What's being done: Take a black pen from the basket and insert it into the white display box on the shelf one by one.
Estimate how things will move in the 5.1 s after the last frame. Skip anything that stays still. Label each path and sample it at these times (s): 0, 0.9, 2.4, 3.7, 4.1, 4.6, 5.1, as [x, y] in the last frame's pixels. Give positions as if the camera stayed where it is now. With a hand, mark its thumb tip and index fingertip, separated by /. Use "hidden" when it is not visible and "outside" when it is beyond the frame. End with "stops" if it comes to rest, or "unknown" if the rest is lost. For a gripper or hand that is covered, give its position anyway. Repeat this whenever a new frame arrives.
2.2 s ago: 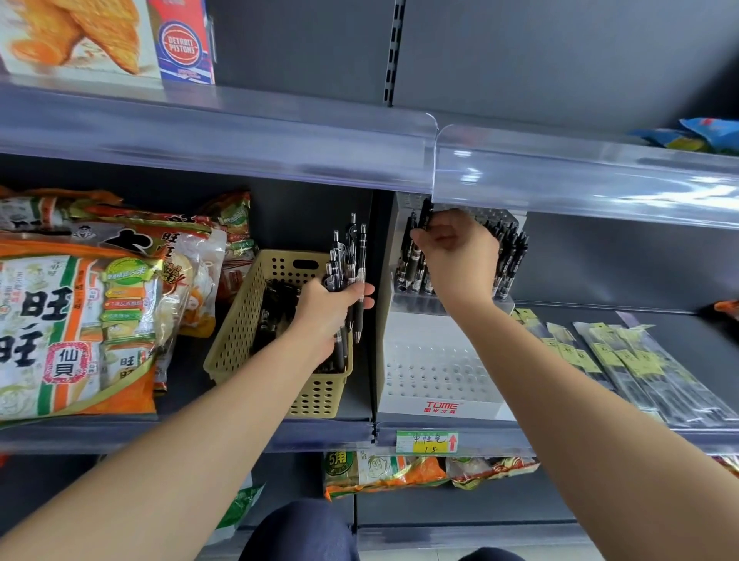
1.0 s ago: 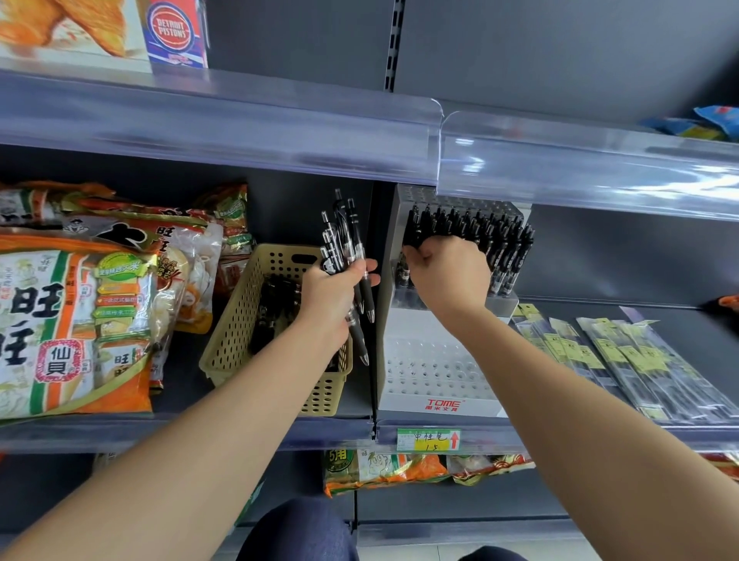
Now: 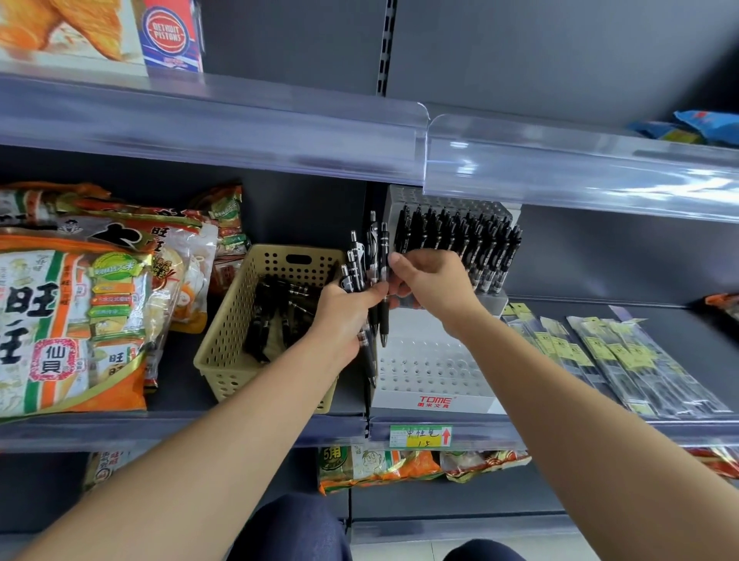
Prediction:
bunch of black pens: [364, 295] [422, 337] [441, 347] [441, 355] [431, 348] stops
black pen: [383, 281] [503, 318] [508, 311] [497, 346] [497, 346] hidden hidden
black pen: hidden hidden hidden [467, 323] [478, 309] [484, 316] [477, 333]
left hand: [390, 286]/[384, 282] [442, 319]/[442, 322] [456, 332]/[463, 327] [473, 338]/[467, 337] [454, 317]/[450, 327] [448, 315]/[451, 329] [446, 325]/[444, 321]
right hand: [390, 256]/[390, 276] [496, 291]/[504, 308] [515, 300]/[507, 296] [467, 301]/[477, 304] [494, 289]/[489, 300] [494, 304]/[495, 314] [486, 325]/[488, 339]

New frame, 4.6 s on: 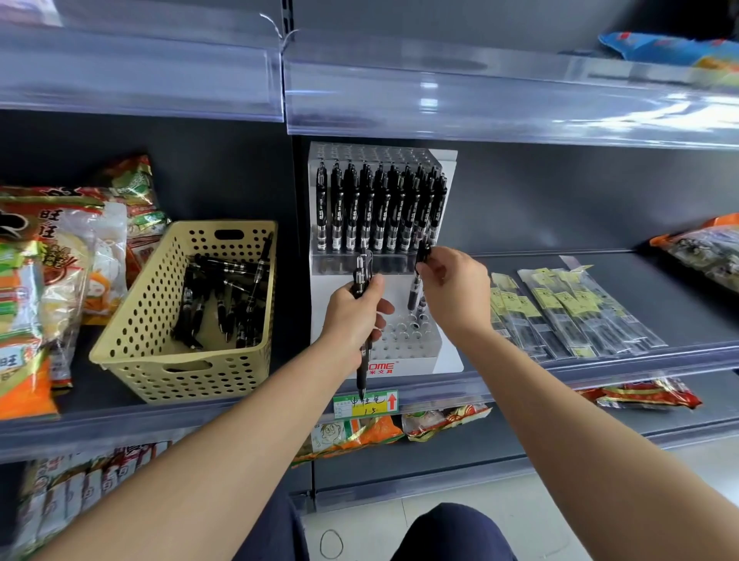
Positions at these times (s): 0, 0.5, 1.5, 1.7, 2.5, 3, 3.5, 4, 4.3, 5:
bunch of black pens: [363, 318] [363, 313] [364, 323] [359, 317] [336, 312] [340, 314] [341, 313] [347, 318] [344, 323] [330, 326]
black pen: [418, 275] [415, 294] hidden hidden hidden hidden hidden hidden hidden hidden
black pen: hidden hidden [381, 296] [379, 299] [403, 272] [398, 288] [400, 293] hidden hidden hidden
left hand: [379, 278]/[384, 293] [379, 289]/[378, 285] [398, 300]/[392, 299] [393, 292]/[391, 294] [353, 261]/[340, 270] [349, 278]/[352, 281] [351, 273]/[354, 276] [373, 282]/[372, 280] [380, 287]/[377, 291] [356, 280]/[361, 282]
right hand: [427, 262]/[429, 273] [423, 285]/[426, 299] [374, 269]/[394, 266] [382, 263]/[393, 264] [402, 244]/[409, 253] [399, 272]/[406, 279] [402, 275]/[413, 296] [391, 284]/[416, 304] [376, 261]/[359, 259] [369, 255]/[377, 256]

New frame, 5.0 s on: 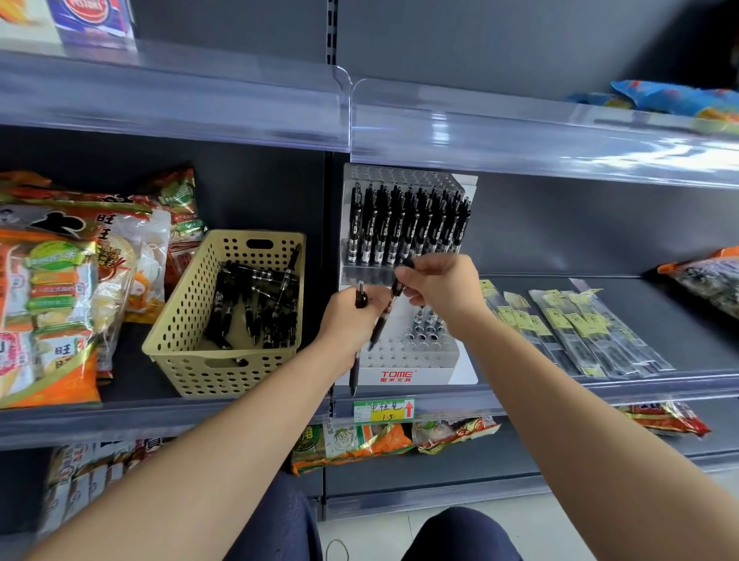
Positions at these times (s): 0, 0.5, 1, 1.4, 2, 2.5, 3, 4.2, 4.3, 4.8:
bunch of black pens: [358, 332] [349, 323] [347, 323] [348, 320] hidden hidden hidden hidden hidden hidden
black pen: [389, 304] [416, 293] [408, 302] [410, 302] hidden hidden hidden hidden hidden hidden
black pen: hidden hidden hidden hidden [363, 310] [396, 286] [401, 290] [398, 306] [398, 306] hidden
left hand: [384, 291]/[388, 293] [359, 279]/[356, 287] [357, 274]/[360, 286] [360, 274]/[363, 284] [373, 261]/[371, 258] [364, 285]/[366, 285] [357, 292]/[361, 289] [357, 294]/[362, 292] [357, 295]/[363, 292] [280, 276]/[296, 274]
right hand: [398, 269]/[405, 269] [419, 268]/[428, 286] [410, 282]/[427, 308] [411, 283]/[428, 305] [368, 300]/[364, 288] [395, 262]/[400, 268] [399, 264]/[407, 271] [403, 299]/[413, 319] [399, 299]/[414, 320] [311, 295]/[312, 299]

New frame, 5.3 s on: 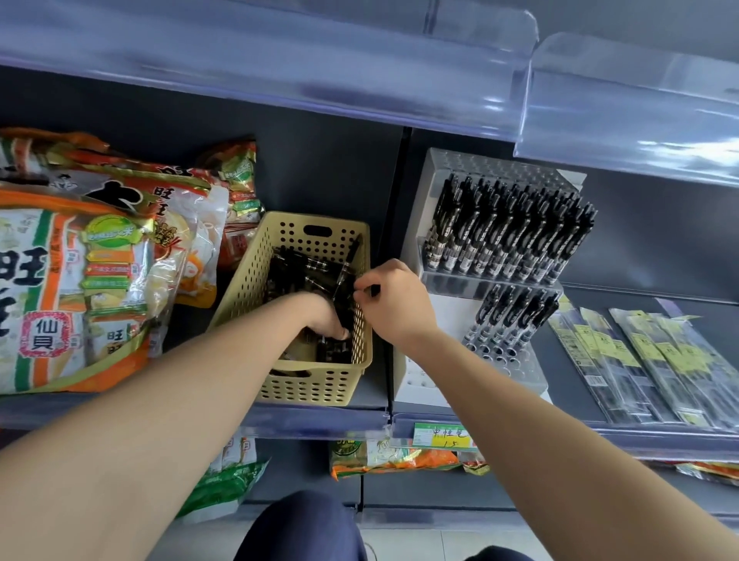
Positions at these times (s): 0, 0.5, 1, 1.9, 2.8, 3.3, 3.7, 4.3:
bunch of black pens: [327, 303] [318, 289] [302, 285] [316, 241] [330, 241] [345, 234] [347, 230] [339, 237]
left hand: [348, 330]/[326, 312] [332, 340]/[302, 275] [304, 303]/[299, 293] [342, 235]/[342, 211] [322, 143]/[336, 149] [351, 186]/[347, 189] [313, 170]/[337, 178] [300, 166]/[306, 167]
right hand: [362, 288]/[354, 284] [366, 285]/[353, 283] [369, 289]/[352, 290] [354, 203]/[371, 194] [353, 223]/[352, 243] [364, 211]/[362, 220] [359, 223]/[359, 229] [351, 259]/[351, 255]

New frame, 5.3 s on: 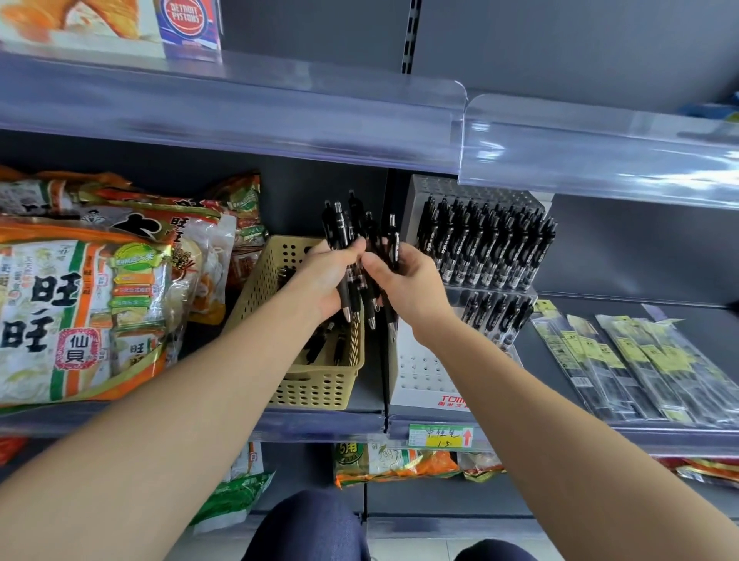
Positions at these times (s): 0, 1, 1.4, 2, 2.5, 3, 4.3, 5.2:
bunch of black pens: [358, 264] [413, 334] [409, 331] [400, 343] [400, 333] [399, 323] [401, 320] [394, 324]
black pen: hidden [463, 346] [479, 329] [472, 306] [461, 307] [454, 315] hidden hidden
left hand: [367, 245]/[362, 242] [445, 299]/[445, 314] [441, 300]/[424, 303] [430, 321]/[413, 321] [430, 311]/[410, 312] [430, 300]/[409, 303] [435, 301]/[407, 304] [435, 289]/[395, 293]
right hand: [365, 253]/[367, 258] [427, 303]/[449, 345] [481, 288]/[462, 300] [470, 298]/[466, 295] [460, 294]/[474, 321] [453, 301]/[463, 322] [436, 323]/[435, 333] [433, 293]/[438, 292]

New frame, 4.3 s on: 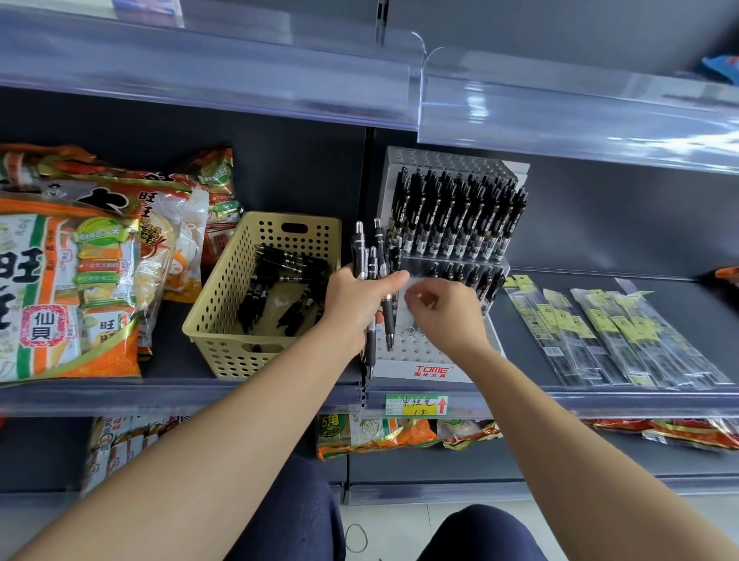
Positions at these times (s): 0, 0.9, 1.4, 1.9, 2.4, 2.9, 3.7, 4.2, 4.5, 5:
bunch of black pens: [374, 291] [367, 296] [354, 284] [353, 284] [356, 287] [355, 293] [347, 284] [339, 279] stops
black pen: hidden [400, 270] [419, 275] [412, 294] [412, 297] hidden hidden hidden hidden hidden
black pen: hidden hidden hidden hidden hidden [381, 288] [405, 271] [403, 271] [405, 270] [401, 289]
left hand: [407, 272]/[380, 276] [407, 260]/[369, 265] [384, 250]/[363, 261] [383, 253]/[367, 262] [386, 258]/[370, 265] [398, 276]/[377, 274] [362, 242]/[355, 262] [352, 236]/[350, 250] stops
right hand: [410, 295]/[409, 305] [405, 263]/[409, 262] [425, 257]/[427, 253] [415, 273]/[418, 285] [415, 285]/[425, 304] [393, 248]/[386, 262] [412, 248]/[417, 255] [410, 248]/[414, 258] [410, 249]/[414, 259] [407, 273]/[416, 290]

